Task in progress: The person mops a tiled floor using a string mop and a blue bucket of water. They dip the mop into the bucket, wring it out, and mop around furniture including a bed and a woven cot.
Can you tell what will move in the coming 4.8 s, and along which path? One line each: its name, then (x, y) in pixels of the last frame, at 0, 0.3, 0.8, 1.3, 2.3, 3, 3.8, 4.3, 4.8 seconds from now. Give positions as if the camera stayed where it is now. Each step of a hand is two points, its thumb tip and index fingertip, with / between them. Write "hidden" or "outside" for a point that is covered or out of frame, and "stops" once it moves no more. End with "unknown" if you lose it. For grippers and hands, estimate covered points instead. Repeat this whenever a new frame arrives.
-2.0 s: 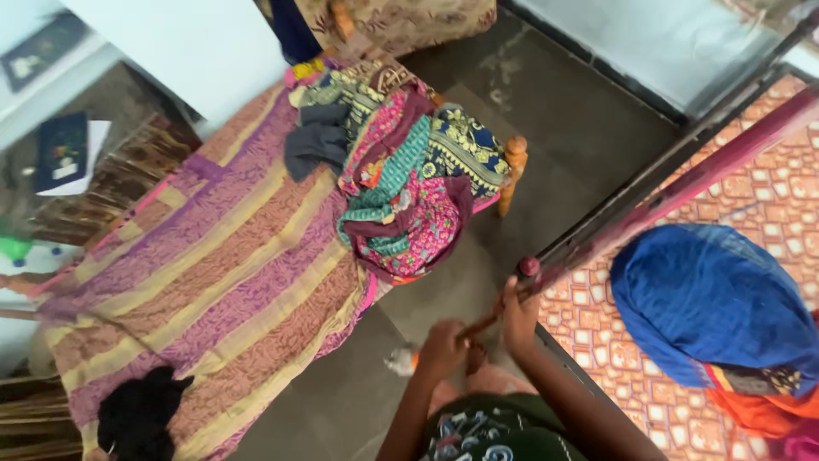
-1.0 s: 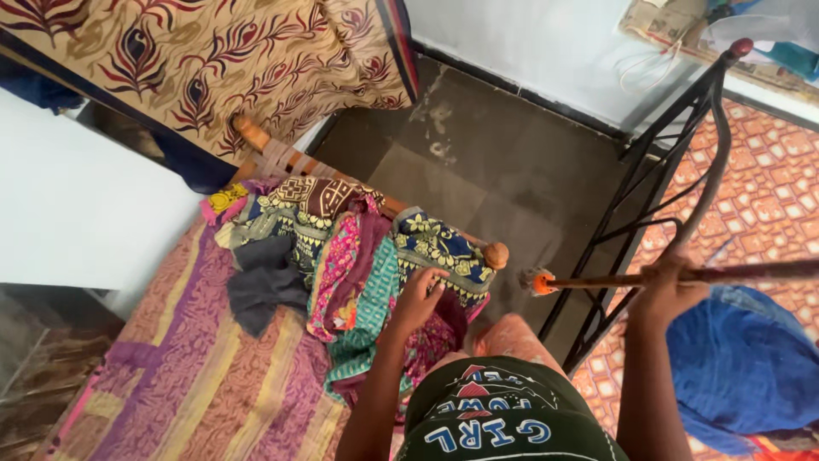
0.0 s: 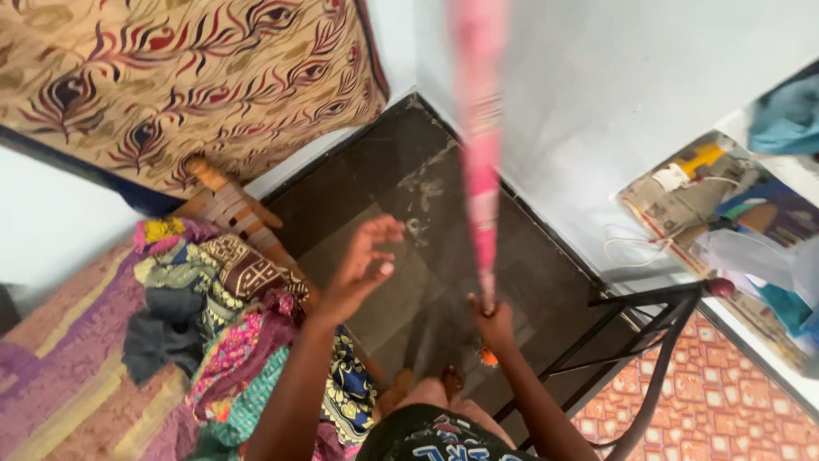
string mop with pink handle: (486, 275) (404, 305) (391, 154) (393, 70) (314, 111) (328, 119) (372, 108) (318, 171) (325, 155)
left hand: (389, 266)/(391, 220) (264, 249)/(298, 201) (329, 108)/(326, 104) (380, 22)/(368, 52) (347, 65)/(331, 93) (388, 71)/(370, 94) (368, 43)/(365, 81) (368, 81)/(369, 120) (371, 104)/(375, 128)
right hand: (472, 298)/(478, 312) (437, 315)/(449, 310) (408, 191)/(412, 180) (394, 105)/(390, 108) (329, 157)/(324, 160) (339, 168)/(337, 170) (384, 162)/(385, 157) (346, 222)/(343, 222) (355, 188)/(350, 190)

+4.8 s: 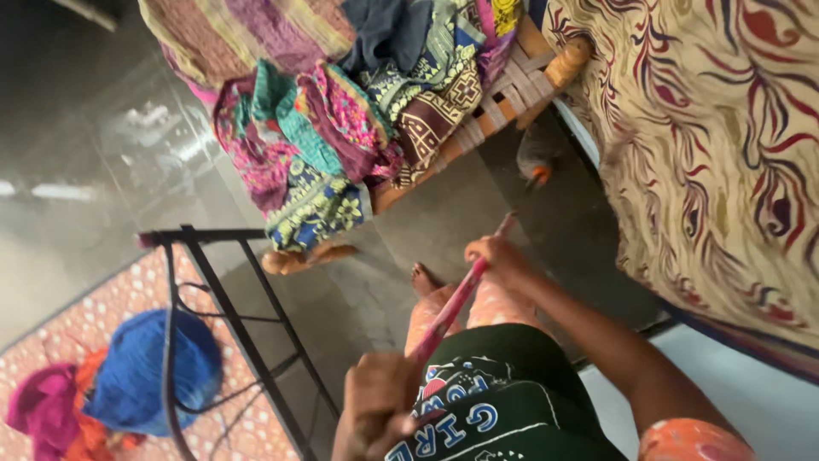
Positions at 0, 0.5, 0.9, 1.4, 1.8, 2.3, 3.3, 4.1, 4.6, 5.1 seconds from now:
string mop with pink handle: (477, 266) (550, 317) (513, 306) (396, 305) (420, 271) (457, 222) (404, 237) (446, 273) (371, 343) (427, 313)
left hand: (421, 428)/(402, 413) (521, 404)/(494, 401) outside outside (423, 429)/(434, 423) (421, 365)/(424, 373) (440, 367)/(441, 349) (411, 432)/(424, 419) outside outside
right hand: (473, 265)/(472, 259) (523, 315)/(526, 316) (498, 296)/(495, 296) (391, 309)/(389, 307) (418, 279)/(420, 279) (450, 229)/(455, 229) (412, 250)/(412, 251) (439, 299)/(440, 290) (381, 361)/(387, 339) (426, 319)/(435, 308)

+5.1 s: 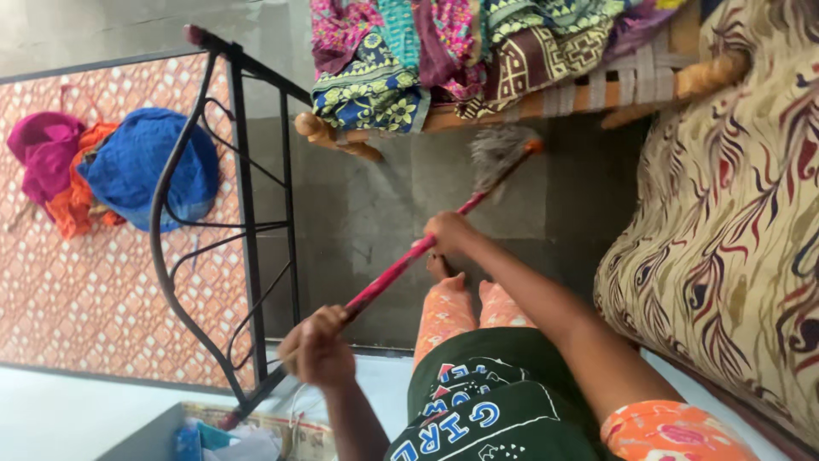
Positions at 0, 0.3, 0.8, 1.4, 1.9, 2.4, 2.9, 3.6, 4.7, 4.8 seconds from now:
string mop with pink handle: (433, 238) (481, 257) (336, 239) (304, 298) (440, 333) (461, 392) (383, 278) (360, 364) (282, 319) (288, 309)
left hand: (308, 330)/(319, 349) (377, 329)/(371, 345) (253, 367)/(232, 368) (174, 410)/(163, 421) (343, 436)/(329, 432) (361, 455)/(354, 435) (234, 331)/(223, 315) (263, 393)/(262, 372) (211, 341)/(217, 336) (193, 340)/(201, 338)
right hand: (423, 247)/(436, 242) (468, 245)/(478, 258) (352, 220)/(363, 226) (326, 275)/(336, 277) (442, 293)/(447, 294) (475, 343)/(469, 352) (406, 235)/(405, 243) (395, 319)/(399, 320) (329, 295)/(323, 290) (343, 283)/(335, 278)

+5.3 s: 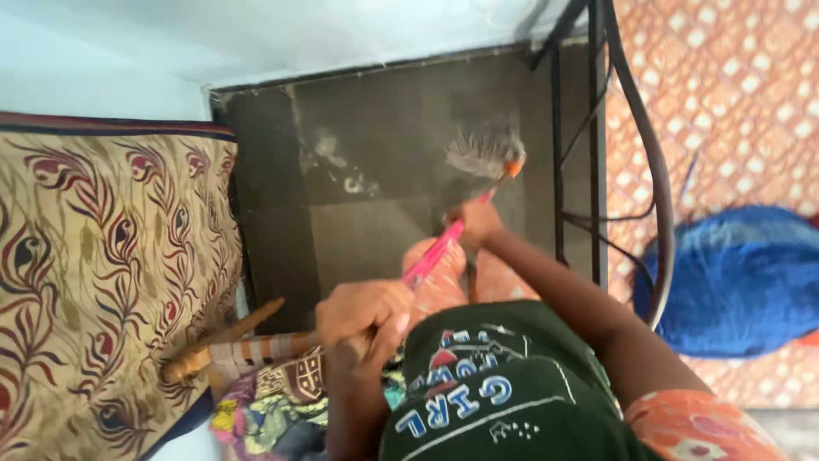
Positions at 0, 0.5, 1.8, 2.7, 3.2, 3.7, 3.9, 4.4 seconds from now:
string mop with pink handle: (456, 230) (449, 238) (442, 158) (441, 234) (351, 178) (425, 265) (450, 304) (484, 320)
left hand: (410, 321)/(390, 334) (355, 316)/(343, 298) (278, 221)/(285, 236) (261, 197)/(256, 198) (145, 164)/(154, 170) (279, 227)/(292, 233) (354, 282)/(348, 291) (502, 333)/(469, 343)
right hand: (450, 230)/(455, 226) (459, 218)/(463, 222) (408, 176)/(414, 174) (406, 218)/(422, 218) (309, 165)/(329, 172) (408, 252)/(417, 255) (440, 274)/(447, 279) (472, 268)/(470, 277)

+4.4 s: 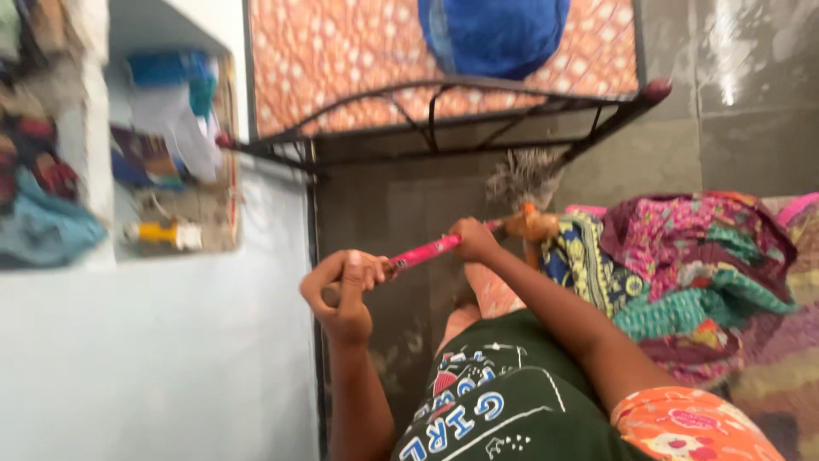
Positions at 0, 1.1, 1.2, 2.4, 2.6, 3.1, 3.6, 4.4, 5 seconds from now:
string mop with pink handle: (453, 239) (675, 130) (680, 124) (783, 80) outside outside outside outside outside
left hand: (355, 247)/(372, 272) (661, 157)/(647, 145) (648, 154)/(642, 143) (744, 83)/(736, 75) outside outside outside outside outside
right hand: (445, 240)/(456, 241) (644, 140)/(644, 157) (650, 137)/(651, 152) (747, 103)/(741, 110) (815, 105)/(815, 108) outside outside outside outside

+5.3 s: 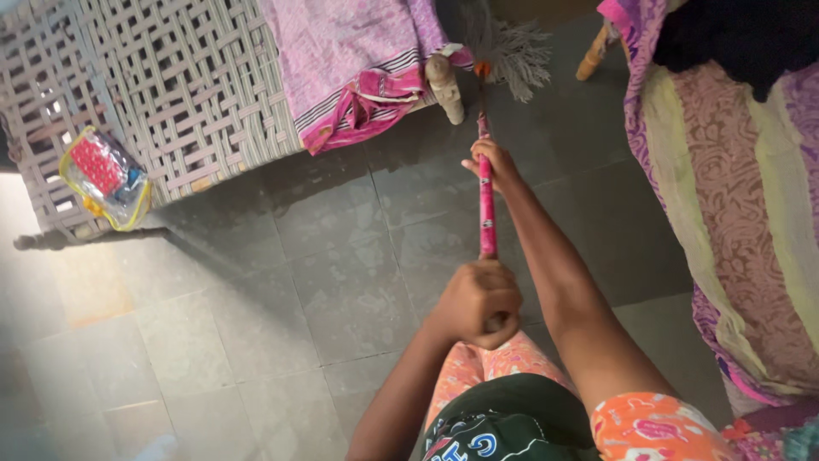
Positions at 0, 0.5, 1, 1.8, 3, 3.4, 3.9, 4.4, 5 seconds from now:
string mop with pink handle: (485, 169) (546, 279) (548, 315) (554, 195) (632, 254) (550, 156) (601, 142) (632, 238) (608, 264)
left hand: (511, 316)/(510, 311) (561, 350)/(523, 345) (528, 279)/(508, 277) (500, 269)/(485, 276) (498, 267)/(491, 269) (424, 263)/(430, 266) (516, 195)/(521, 200) (496, 257)/(496, 256) (504, 254)/(505, 250)
right hand: (466, 163)/(478, 157) (517, 253)/(527, 268) (531, 296)/(537, 308) (529, 170)/(537, 181) (594, 244)/(605, 234) (514, 183)/(515, 181) (594, 141)/(594, 139) (586, 252)/(595, 241) (584, 253)/(606, 252)

